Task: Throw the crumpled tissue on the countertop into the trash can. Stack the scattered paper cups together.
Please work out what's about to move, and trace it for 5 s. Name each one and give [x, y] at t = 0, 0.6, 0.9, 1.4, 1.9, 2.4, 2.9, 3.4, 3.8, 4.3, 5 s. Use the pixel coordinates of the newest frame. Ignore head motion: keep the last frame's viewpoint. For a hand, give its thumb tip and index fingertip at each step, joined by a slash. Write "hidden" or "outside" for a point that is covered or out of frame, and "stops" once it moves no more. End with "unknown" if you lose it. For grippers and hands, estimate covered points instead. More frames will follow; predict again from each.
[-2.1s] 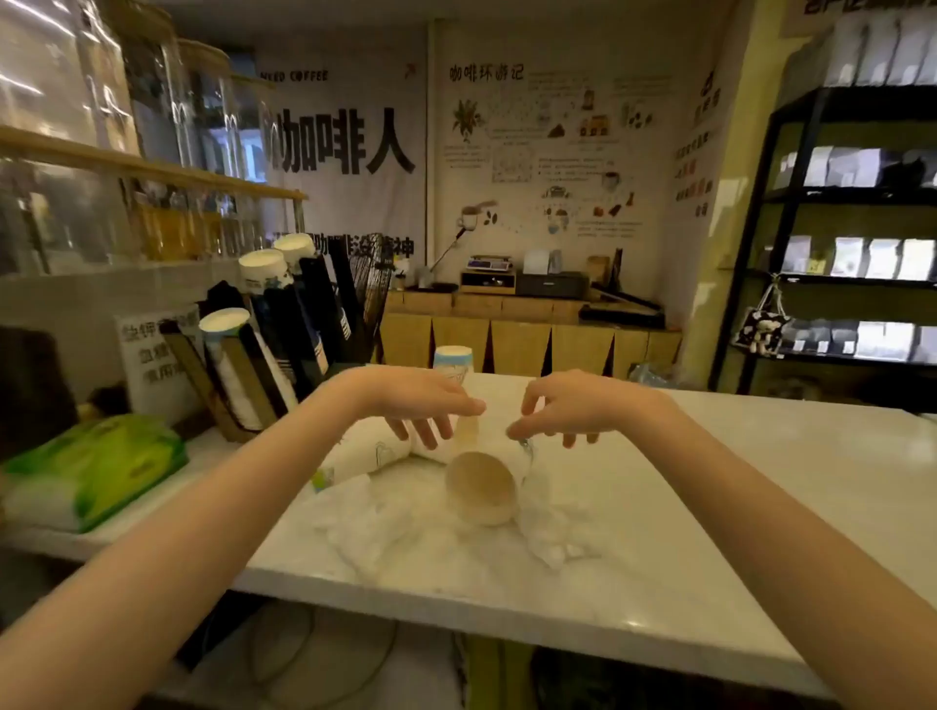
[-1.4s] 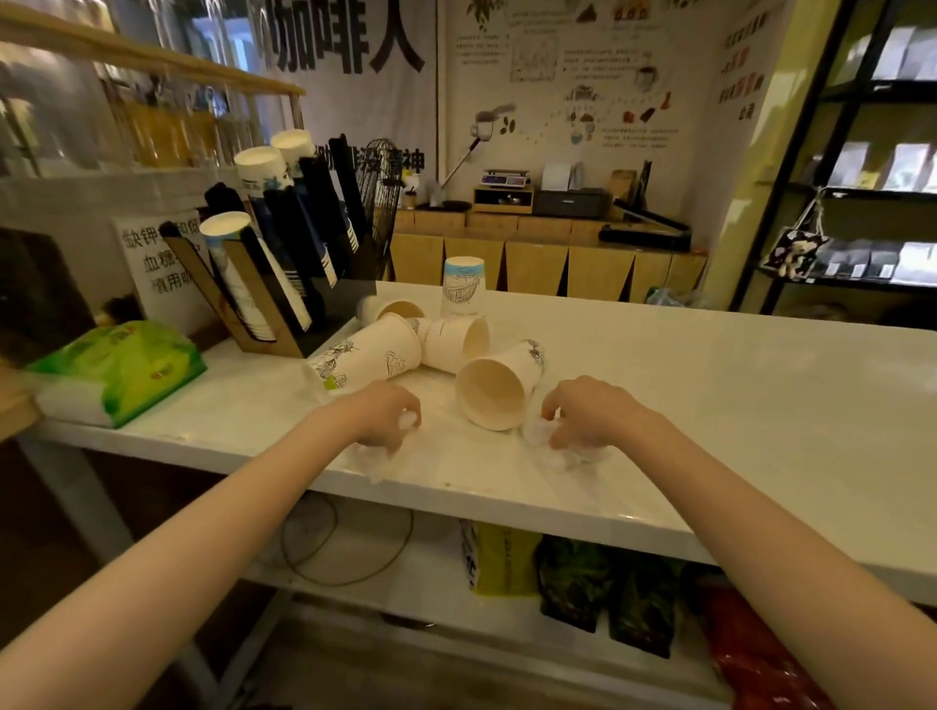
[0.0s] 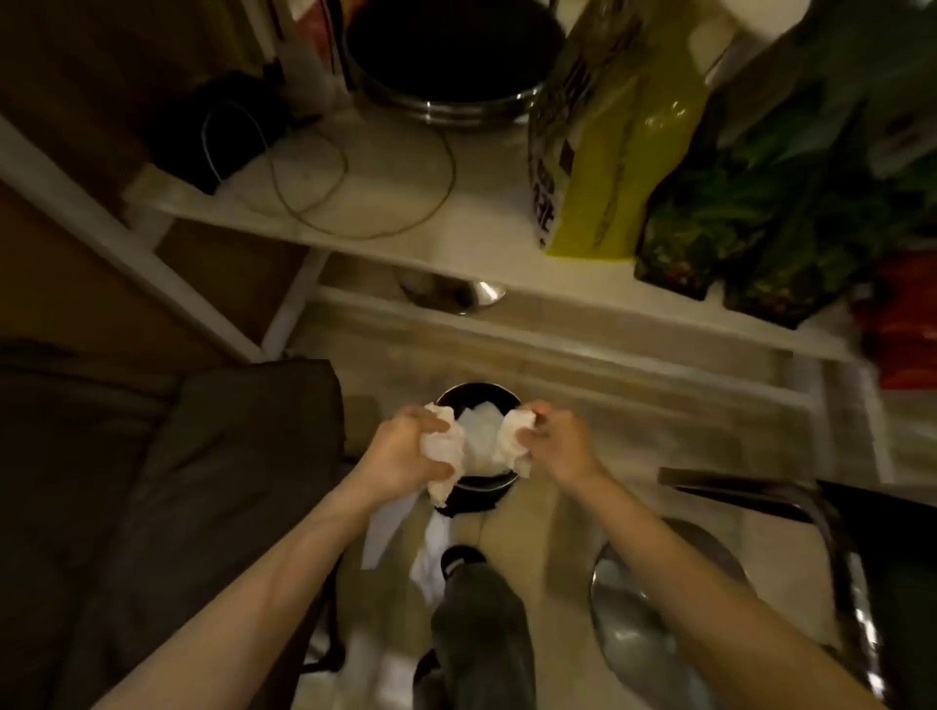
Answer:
crumpled white tissue: [444, 451] [464, 454] [466, 447] [466, 447] hidden hidden hidden hidden hidden hidden hidden
crumpled white tissue: [514, 439] [492, 447] [492, 448] [492, 448] hidden hidden hidden hidden hidden hidden hidden
left hand: [452, 467]/[449, 424] [472, 459]/[470, 442] [469, 464]/[463, 444] [496, 406]/[483, 374] unknown
right hand: [522, 436]/[516, 415] [494, 461]/[499, 434] [492, 456]/[506, 424] [510, 411]/[522, 378] unknown

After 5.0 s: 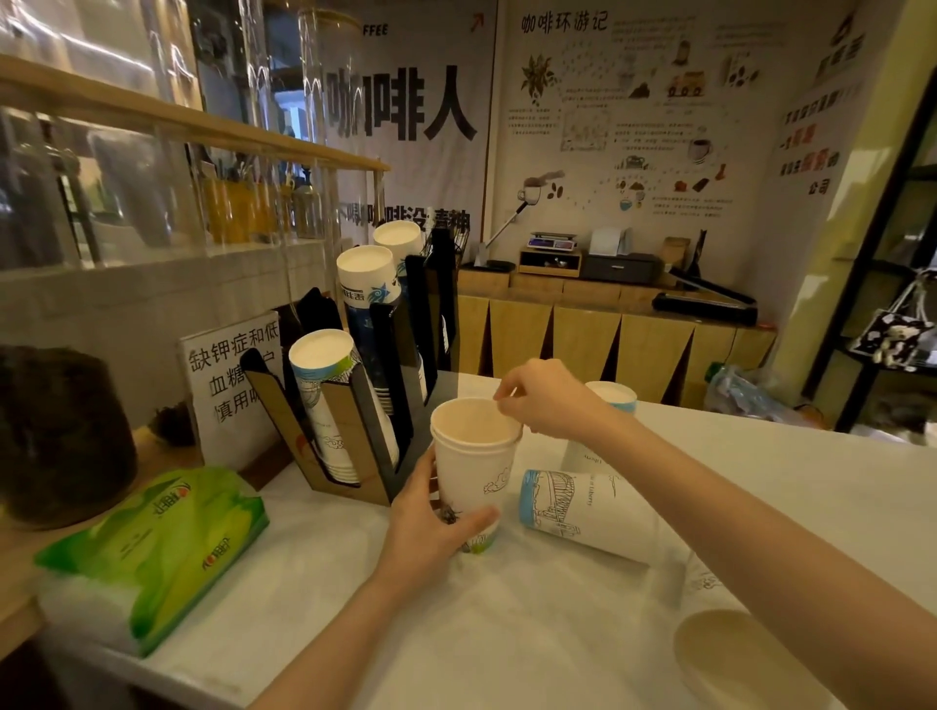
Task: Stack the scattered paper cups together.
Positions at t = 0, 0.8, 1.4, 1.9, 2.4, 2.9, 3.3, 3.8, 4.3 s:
white paper cup with green and blue base: [476, 487] [486, 490] [486, 490] [486, 490] [486, 490] [475, 500] [471, 493] [497, 454] [567, 316]
white paper cup with blue base and bridge drawing: [589, 512] [589, 512] [586, 513] [587, 352] [472, 376] [481, 427] hidden hidden hidden
white paper cup with green and blue base: [736, 637] [736, 637] [718, 631] [657, 520] [612, 327] [500, 349] [476, 411] hidden hidden
left hand: [496, 511]/[447, 437] [614, 544]/[631, 445] [608, 540]/[635, 470] [630, 382]/[537, 250] [506, 415]/[452, 320] [511, 445]/[458, 369] [505, 467]/[437, 382] [507, 514]/[469, 421] [533, 292]/[512, 246]
right hand: [499, 397]/[489, 393] [693, 484]/[647, 472] [757, 650]/[672, 560] [672, 586]/[626, 471] [579, 358]/[624, 272] [477, 381]/[534, 274] [464, 442]/[493, 374] [510, 419]/[543, 361] [601, 372]/[629, 300]

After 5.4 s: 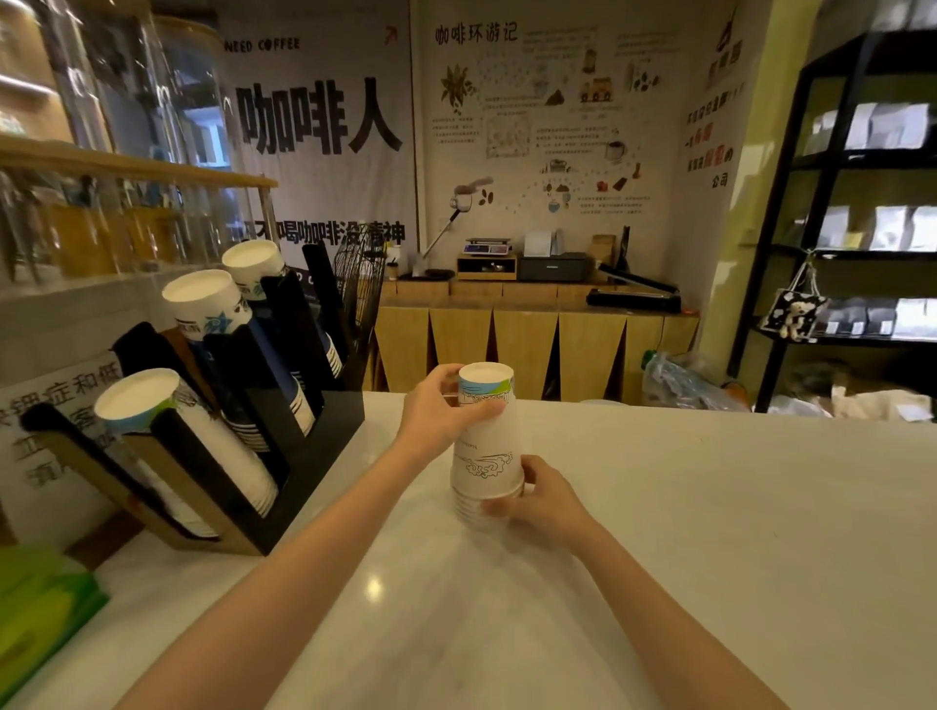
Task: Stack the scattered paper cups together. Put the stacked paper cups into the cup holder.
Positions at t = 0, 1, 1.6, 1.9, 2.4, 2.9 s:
white paper cup with green and blue base: [486, 432] [473, 363] [228, 242] [123, 285] [129, 351] [119, 385]
left hand: [502, 400]/[469, 365] [458, 428]/[413, 370] [202, 324]/[138, 249] [90, 363]/[61, 299] [129, 403]/[103, 358] [140, 383]/[80, 319]
right hand: [482, 505]/[504, 460] [434, 460]/[474, 380] [180, 351]/[238, 270] [119, 363]/[154, 297] [178, 365]/[177, 359] [221, 410]/[199, 416]

